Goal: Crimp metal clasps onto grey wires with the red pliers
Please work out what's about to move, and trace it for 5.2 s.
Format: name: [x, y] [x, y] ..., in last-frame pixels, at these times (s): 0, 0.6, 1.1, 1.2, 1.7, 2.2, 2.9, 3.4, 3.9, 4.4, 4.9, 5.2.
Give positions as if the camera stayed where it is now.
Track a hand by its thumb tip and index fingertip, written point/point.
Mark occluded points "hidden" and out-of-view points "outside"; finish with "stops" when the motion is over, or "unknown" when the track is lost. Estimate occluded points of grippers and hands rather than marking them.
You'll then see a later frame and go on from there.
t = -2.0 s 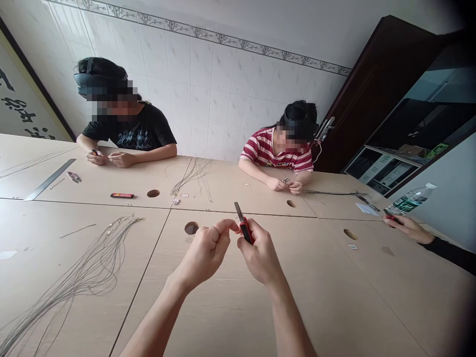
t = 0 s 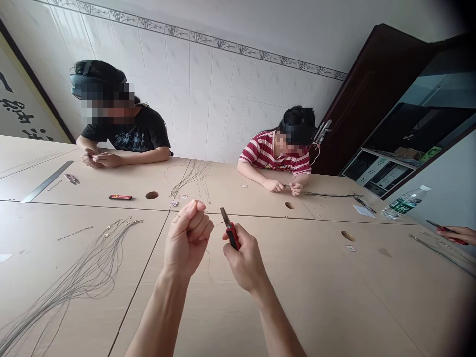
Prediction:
red and black pliers: [231, 230] [231, 229] [228, 231] [228, 231] [226, 231] [230, 231] [231, 231] [231, 231] [231, 230] [245, 229] stops
grey wire with clasp: [213, 226] [215, 224] [212, 228] [212, 228] [210, 227] [212, 227] [213, 228] [223, 232] [220, 228] [225, 231] stops
left hand: [198, 204]/[201, 213] [203, 208]/[209, 219] [199, 208]/[205, 218] [199, 208]/[205, 218] [197, 206]/[204, 211] [199, 208]/[188, 215] [207, 214]/[202, 221] [227, 227]/[226, 236] [220, 224]/[217, 237] [222, 229]/[217, 243] [223, 227]/[221, 238] [226, 228]/[223, 238]
right hand: [227, 247]/[227, 243] [228, 246]/[227, 241] [227, 246]/[226, 242] [227, 246]/[226, 242] [226, 245]/[226, 242] [228, 248]/[228, 245] [228, 248]/[228, 244] [229, 248]/[228, 244] [224, 244]/[226, 239] [230, 231]/[234, 241] stops

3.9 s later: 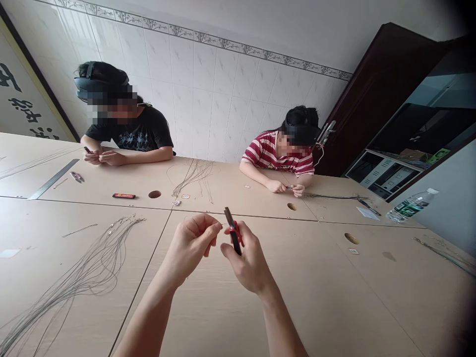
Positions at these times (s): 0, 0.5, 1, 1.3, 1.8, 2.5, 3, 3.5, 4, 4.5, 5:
red and black pliers: [233, 230] [247, 230] [246, 231] [244, 231] [242, 232] [271, 219] [283, 218] [264, 227] [261, 230] [242, 242] [261, 244]
grey wire with clasp: [222, 228] [227, 231] [227, 230] [228, 230] [228, 230] [217, 216] [245, 223] [237, 229] [234, 237] [213, 238] [241, 232]
left hand: [222, 223]/[219, 236] [224, 229]/[219, 242] [225, 227]/[223, 237] [228, 228]/[225, 237] [228, 226]/[224, 240] [169, 212]/[172, 212] unknown
right hand: [226, 244]/[228, 239] [232, 231]/[236, 241] [232, 231]/[236, 242] [231, 232]/[235, 244] [230, 234]/[234, 242] [259, 219]/[261, 229] [271, 216]/[271, 224] [250, 226]/[254, 236] [248, 230]/[251, 240] [230, 243]/[237, 252] [246, 239]/[249, 250]

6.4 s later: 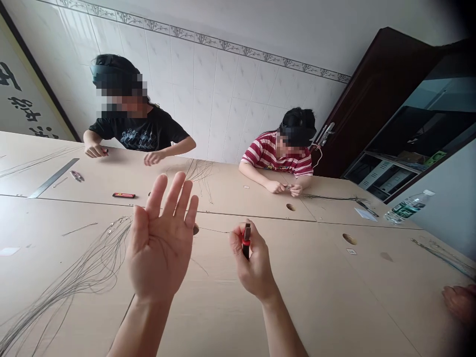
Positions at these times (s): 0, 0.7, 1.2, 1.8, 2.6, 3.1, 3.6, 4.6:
red and black pliers: [246, 241] [248, 241] [251, 241] [257, 239] [250, 239] [245, 236] [228, 233] [232, 229]
grey wire with clasp: [217, 231] [229, 234] [233, 231] [238, 234] [233, 228] [224, 225] [212, 213] [225, 222]
left hand: [140, 204]/[168, 178] [225, 221]/[232, 239] [228, 224]/[231, 232] [229, 228]/[238, 239] [228, 223]/[223, 237] [221, 220]/[217, 233] [208, 210]/[205, 221] [225, 218]/[225, 230]
right hand: [234, 235]/[238, 245] [235, 234]/[237, 241] [238, 234]/[239, 243] [244, 230]/[244, 239] [238, 232]/[239, 240] [231, 234]/[233, 233] [229, 249]/[225, 239] [225, 231]/[233, 245]

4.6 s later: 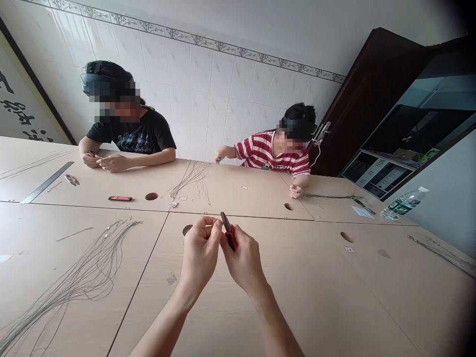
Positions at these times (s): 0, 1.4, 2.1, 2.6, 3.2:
red and black pliers: [229, 231] [241, 228] [235, 230] [247, 226] [244, 228]
grey wire with clasp: [222, 224] [235, 230] [228, 227] stops
left hand: [222, 220]/[222, 232] [228, 235]/[233, 237] [227, 227]/[227, 229] [226, 222]/[224, 236] [228, 227]/[223, 237]
right hand: [222, 233]/[231, 247] [235, 233]/[235, 240] [229, 233]/[232, 242] [235, 230]/[234, 233] [230, 230]/[235, 242]

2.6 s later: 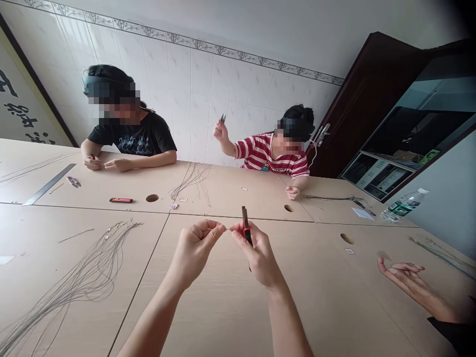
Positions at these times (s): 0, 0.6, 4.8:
red and black pliers: [246, 227] [244, 230] [269, 203]
grey wire with clasp: [228, 229] [228, 232] [301, 283]
right hand: [234, 231]/[234, 234] [230, 232]/[235, 243] [268, 210]/[269, 208]

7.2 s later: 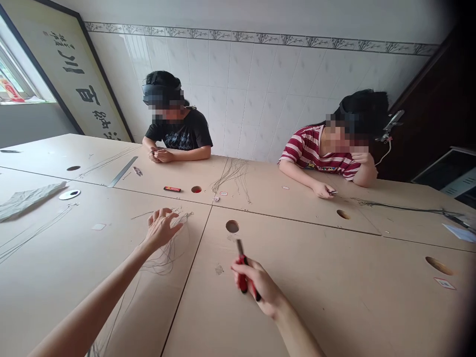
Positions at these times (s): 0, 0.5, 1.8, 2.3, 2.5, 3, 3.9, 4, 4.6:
red and black pliers: [243, 266] [198, 219] [214, 221] [185, 246] [189, 241] [212, 213] [199, 206] [196, 206] hidden
left hand: [180, 223]/[178, 217] [182, 222]/[171, 209] [176, 211]/[180, 204] [190, 213]/[187, 210] [187, 209]/[183, 207] [193, 217]/[189, 216] [190, 215]/[187, 216] [189, 214]/[186, 216] [187, 210]/[185, 213]
right hand: [231, 264]/[234, 272] [189, 227]/[200, 222] [208, 228]/[213, 227] [189, 255]/[184, 245] [192, 251]/[186, 242] [203, 218]/[206, 218] [195, 209]/[198, 206] [191, 209]/[194, 206] unknown

